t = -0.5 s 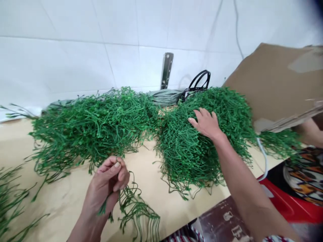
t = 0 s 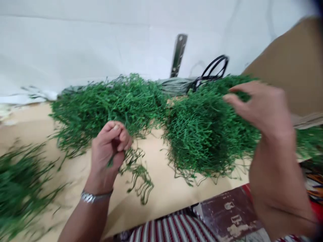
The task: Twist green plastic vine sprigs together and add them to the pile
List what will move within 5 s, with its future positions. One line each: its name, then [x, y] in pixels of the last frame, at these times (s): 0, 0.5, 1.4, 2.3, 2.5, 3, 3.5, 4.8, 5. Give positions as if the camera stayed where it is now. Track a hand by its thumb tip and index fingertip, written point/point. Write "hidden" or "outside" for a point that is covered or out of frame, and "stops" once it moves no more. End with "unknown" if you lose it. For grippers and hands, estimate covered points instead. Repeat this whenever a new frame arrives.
bunch of green plastic vine sprigs: [135, 168] [135, 177] [139, 192] [135, 198] [134, 199] [138, 201] [139, 206] [136, 194] [136, 194]
left hand: [123, 128]/[121, 130] [127, 132]/[127, 135] [132, 172]/[130, 170] [136, 180]/[134, 174] [139, 182]/[134, 179] [140, 185]/[141, 184] [133, 194]/[128, 201] [136, 168]/[134, 170] [136, 167]/[133, 168]
right hand: [220, 103]/[222, 95] [142, 161]/[140, 163] [138, 176]/[131, 170] [143, 180]/[136, 182] [142, 182]/[135, 182] [141, 181]/[141, 182] [141, 182]/[145, 186] [140, 171]/[141, 174] [136, 174]/[137, 172]

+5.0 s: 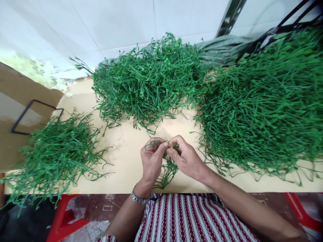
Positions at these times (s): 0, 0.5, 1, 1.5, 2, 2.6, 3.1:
bunch of green plastic vine sprigs: [168, 167] [169, 166] [170, 174] [169, 176] [170, 179] [169, 163] [169, 164]
left hand: [168, 143]/[165, 143] [169, 147]/[166, 143] [169, 155]/[169, 157] [165, 159]/[159, 165] [165, 168]/[161, 176] [166, 144]/[166, 146] [165, 140]/[165, 142]
right hand: [168, 149]/[169, 147] [173, 150]/[167, 149] [177, 152]/[170, 154] [177, 155]/[173, 161] [183, 165]/[186, 175] [167, 156]/[166, 147] [172, 149]/[173, 152]

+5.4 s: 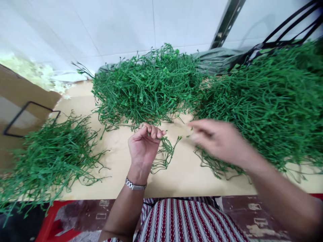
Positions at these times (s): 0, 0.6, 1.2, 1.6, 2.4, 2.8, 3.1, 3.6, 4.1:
bunch of green plastic vine sprigs: [165, 152] [169, 146] [165, 148] [169, 149] [166, 165] [165, 151] [167, 156] [173, 160] [174, 164]
left hand: [148, 126]/[149, 134] [164, 146]/[163, 144] [161, 146]/[158, 145] [165, 148]/[163, 149] [167, 146]/[165, 152] [157, 141]/[155, 146] [159, 145]/[162, 148] [169, 151]/[172, 154] [175, 158]/[176, 164]
right hand: [184, 141]/[182, 139] [171, 136]/[175, 143] [173, 146]/[169, 143] [180, 152]/[171, 149] [172, 160]/[167, 159] [172, 162]/[169, 160] [193, 163]/[185, 153] [172, 153]/[171, 152] [178, 154]/[180, 156]

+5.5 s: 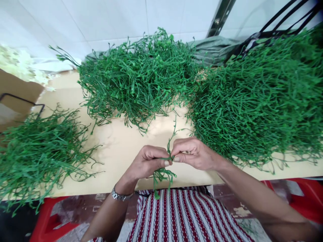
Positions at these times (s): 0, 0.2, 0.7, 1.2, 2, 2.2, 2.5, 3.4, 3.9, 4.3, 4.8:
bunch of green plastic vine sprigs: [165, 169] [166, 172] [166, 159] [168, 153] [167, 159] [167, 158] [167, 159] [169, 164] [167, 163] [168, 158] [166, 151]
left hand: [173, 163]/[173, 169] [175, 167]/[176, 170] [170, 148]/[171, 152] [167, 141]/[171, 141] [168, 143]/[164, 144] [167, 141]/[163, 142] [169, 142]/[166, 144] [172, 143]/[166, 143] [170, 139]/[165, 140] [170, 145]/[171, 149] [163, 133]/[162, 133]
right hand: [172, 160]/[173, 164] [176, 162]/[174, 165] [182, 141]/[178, 145] unknown

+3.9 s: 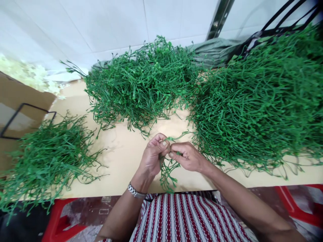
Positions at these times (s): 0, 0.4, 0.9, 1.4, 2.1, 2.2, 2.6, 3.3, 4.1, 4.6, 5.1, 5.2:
bunch of green plastic vine sprigs: [168, 167] [169, 162] [166, 154] [167, 152] [168, 153] [168, 153] [165, 156] [166, 159] [171, 167] [172, 167] [170, 160] [169, 160]
left hand: [170, 143]/[165, 144] [170, 148]/[171, 152] [163, 137]/[162, 137] [161, 139]/[159, 132] [165, 151]/[166, 152] [165, 151]/[166, 152] [166, 146]/[166, 149] [166, 143]/[162, 146] [170, 151]/[166, 153] [171, 151]/[167, 154] [172, 146]/[170, 149] [173, 146]/[170, 149]
right hand: [169, 154]/[168, 160] [182, 154]/[178, 158] [189, 144]/[180, 146] [171, 151]/[168, 151] [165, 153]/[165, 152] [165, 152]/[166, 152] [166, 155]/[171, 158] [167, 154]/[166, 156] [172, 163]/[174, 166] [175, 163]/[178, 166] [168, 157]/[173, 159] [169, 156]/[172, 159]

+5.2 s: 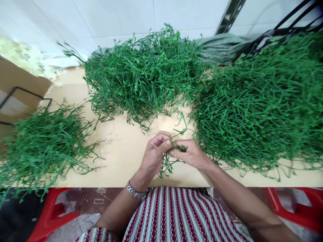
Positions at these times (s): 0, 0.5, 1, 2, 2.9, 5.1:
left hand: [174, 141]/[171, 144] [170, 141]/[166, 146] [169, 135]/[167, 141] [172, 135]/[169, 141] [174, 138]/[174, 140] unknown
right hand: [168, 152]/[171, 155] [171, 155]/[169, 157] [170, 146]/[168, 146] [171, 145]/[169, 146] [167, 149]/[168, 148] outside

